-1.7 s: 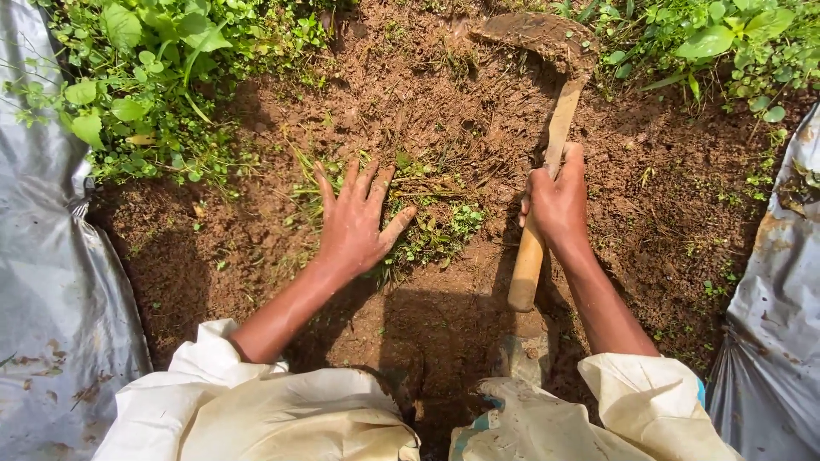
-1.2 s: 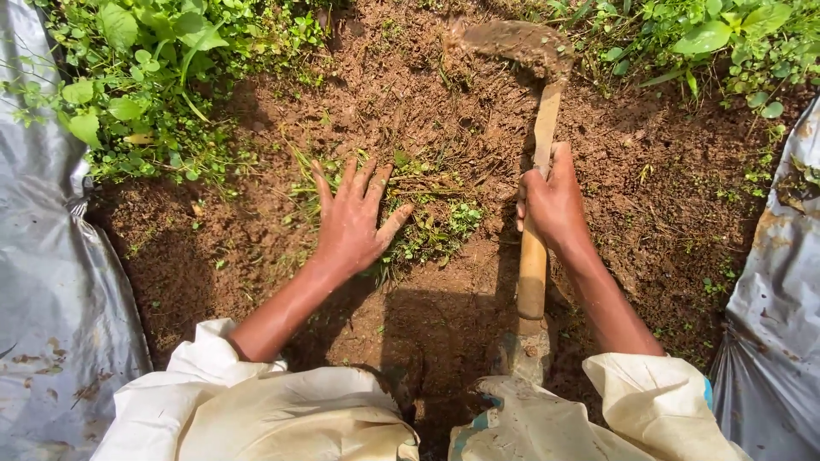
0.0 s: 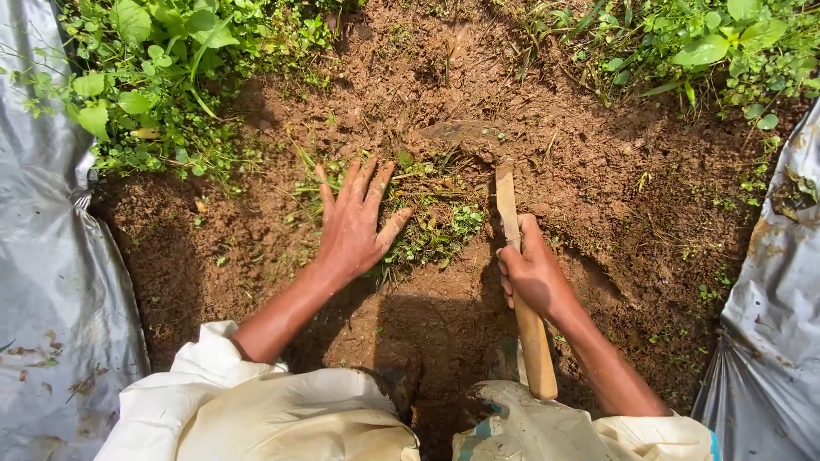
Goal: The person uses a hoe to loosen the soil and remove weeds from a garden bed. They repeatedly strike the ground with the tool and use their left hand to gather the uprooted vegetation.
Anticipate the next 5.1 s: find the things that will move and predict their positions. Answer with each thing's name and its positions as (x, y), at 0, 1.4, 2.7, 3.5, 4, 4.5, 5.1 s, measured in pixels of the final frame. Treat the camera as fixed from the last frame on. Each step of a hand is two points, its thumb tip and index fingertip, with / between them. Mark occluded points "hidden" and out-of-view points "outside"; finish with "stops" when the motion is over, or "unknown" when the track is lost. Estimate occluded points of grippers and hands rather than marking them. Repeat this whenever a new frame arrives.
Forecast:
sickle-shaped hoe with wooden handle: (510, 224) (533, 181) (456, 36) (415, 67) (405, 59) (415, 54) (417, 47)
left hand: (409, 209)/(390, 161) (390, 224)/(387, 180) (411, 213)/(396, 170) (404, 216)/(395, 172) (400, 224)/(391, 176) stops
right hand: (501, 253)/(521, 220) (526, 221)/(550, 190) (462, 83)/(473, 54) (430, 109)/(430, 87) (422, 101)/(421, 83) (434, 97)/(431, 76) (438, 93)/(433, 77)

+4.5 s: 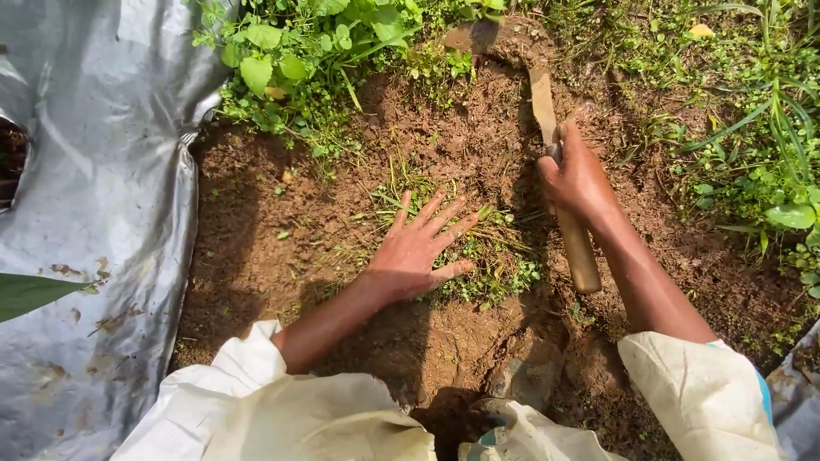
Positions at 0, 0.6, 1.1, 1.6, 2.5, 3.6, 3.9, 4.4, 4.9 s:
sickle-shaped hoe with wooden handle: (546, 119) (549, 113) (556, 108) (542, 115) (571, 101) (530, 120) (543, 114) (542, 115) (538, 125)
right hand: (548, 164)/(551, 143) (551, 160)/(550, 144) (558, 150)/(559, 131) (548, 157)/(549, 140) (558, 147)/(572, 119) (535, 162)/(541, 140) (546, 156)/(559, 125) (546, 166)/(556, 133) (547, 183)/(551, 155)

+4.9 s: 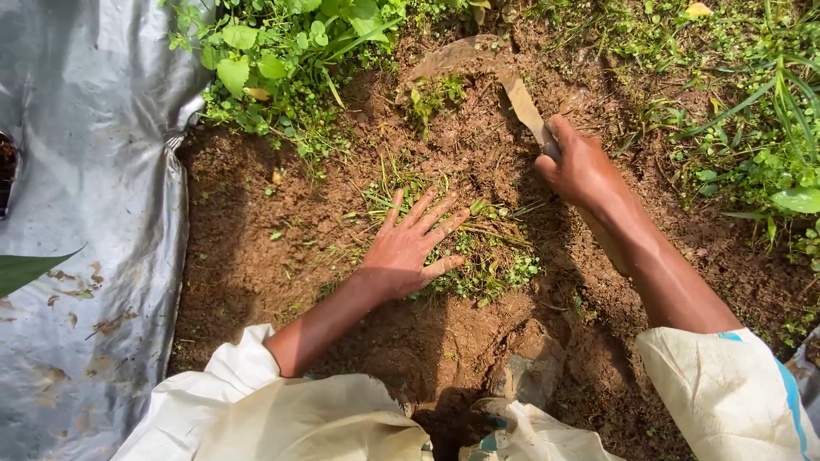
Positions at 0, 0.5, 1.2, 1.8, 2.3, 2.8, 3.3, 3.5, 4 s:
sickle-shaped hoe with wooden handle: (530, 115) (570, 84) (564, 98) (550, 156) (553, 206) (604, 164) (585, 184) (585, 215) (621, 196)
left hand: (465, 262)/(467, 211) (464, 260)/(468, 209) (465, 261)/(467, 211) (464, 262)/(467, 212) (460, 246)/(455, 193) (461, 244)/(450, 190) (459, 247)/(448, 191) (456, 247)/(448, 190) (452, 249)/(450, 199)
right hand: (541, 174)/(545, 146) (570, 134)/(575, 117) (558, 153)/(567, 121) (568, 206)/(572, 176) (569, 256)/(577, 213) (599, 212)/(610, 188) (591, 242)/(595, 215) (591, 261)/(601, 222) (641, 258)/(644, 233)

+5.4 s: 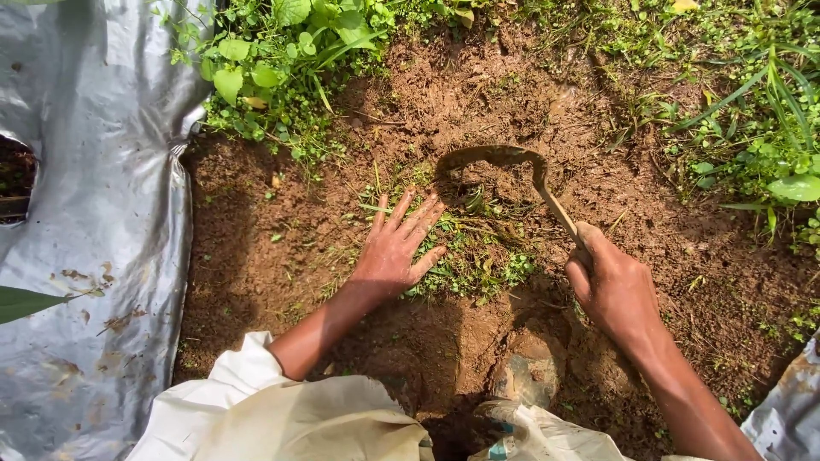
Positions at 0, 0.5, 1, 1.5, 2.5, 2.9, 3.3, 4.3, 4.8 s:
sickle-shaped hoe with wooden handle: (560, 214) (589, 184) (624, 68) (610, 59) (610, 71) (538, 139) (546, 181) (643, 167) (628, 156)
left hand: (443, 250)/(442, 207) (441, 255)/(440, 209) (442, 254)/(438, 209) (442, 258)/(439, 211) (441, 257)/(437, 211) (440, 256)/(436, 211) (457, 225)/(455, 177) (449, 195)/(442, 186) (431, 88)/(433, 58)
right hand: (576, 272)/(579, 235) (586, 222)/(581, 195) (594, 112)/(604, 91) (579, 92)/(595, 71) (577, 113)/(600, 91) (530, 186)/(543, 161) (550, 224)/(564, 196) (625, 216)/(637, 187) (614, 204)/(623, 169)

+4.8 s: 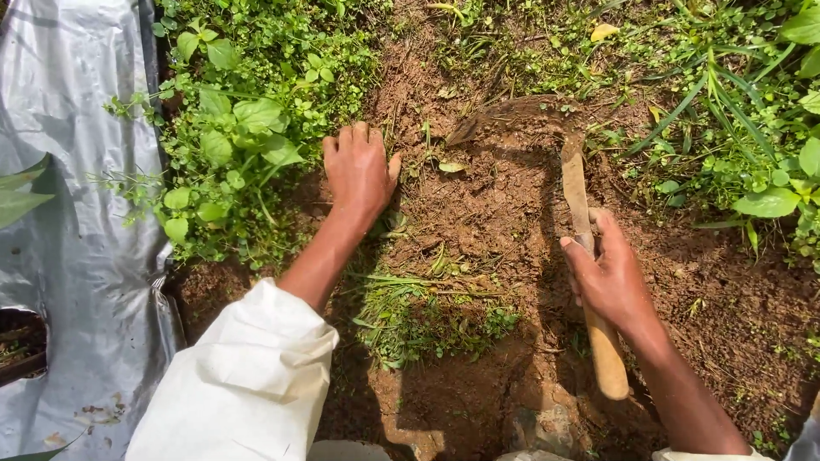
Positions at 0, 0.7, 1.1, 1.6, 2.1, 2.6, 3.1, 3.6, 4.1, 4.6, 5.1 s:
sickle-shaped hoe with wooden handle: (577, 199) (523, 153) (519, 167) (519, 174) (525, 207) (537, 209) (520, 239) (497, 279) (532, 240) (519, 258) (578, 254)
left hand: (380, 163)/(375, 137) (375, 142)/(377, 141) (386, 147)/(384, 143) (390, 166)/(390, 158) (381, 202)/(384, 187) (386, 217)/(391, 206) (387, 238)/(394, 228) (392, 258)/(397, 248) (393, 265)/(392, 262) (368, 301)/(384, 240) (409, 322)/(402, 253)
right hand: (572, 250)/(576, 211) (530, 200)/(532, 159) (525, 195)/(533, 160) (531, 222)/(532, 188) (521, 250)/(536, 213) (532, 250)/(548, 217) (516, 286)/(533, 242) (507, 322)/(526, 272) (528, 294)/(549, 248) (527, 306)/(547, 265) (580, 303)/(586, 256)

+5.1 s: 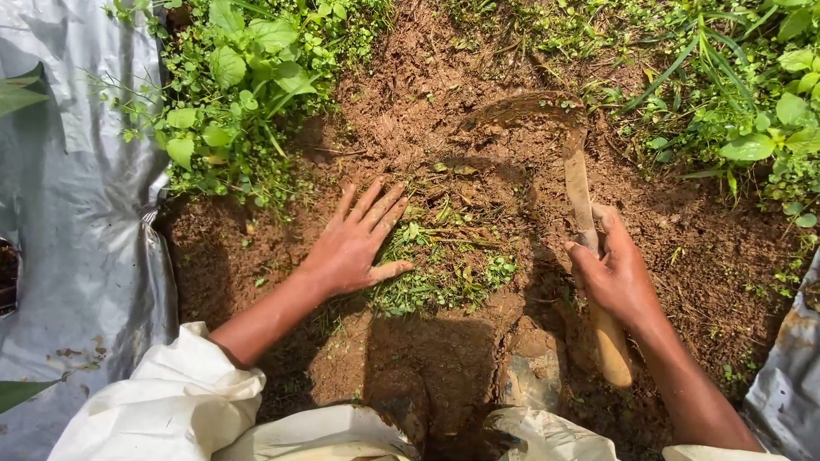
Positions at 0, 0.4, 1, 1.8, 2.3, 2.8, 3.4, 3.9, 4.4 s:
sickle-shaped hoe with wooden handle: (579, 201) (613, 255) (606, 319) (556, 242) (543, 195) (499, 233) (489, 267) (488, 272) (469, 280)
pile of uprooted weeds: (436, 254) (436, 254) (436, 254) (415, 251) (357, 300) stops
left hand: (416, 267)/(409, 200) (421, 298)/(415, 219) (410, 301)/(409, 225) (395, 259)/(395, 207) (417, 303)/(392, 216) (383, 278)/(396, 217) (388, 286)/(391, 219) (369, 231)/(349, 175) (301, 300)/(299, 219)
right hand: (580, 246)/(586, 203) (609, 303)/(617, 264) (615, 358)/(619, 314) (558, 286)/(561, 252) (536, 232)/(533, 216) (489, 266)/(502, 245) (477, 294)/(500, 274) (482, 324)/(506, 287) (476, 340)/(467, 285)

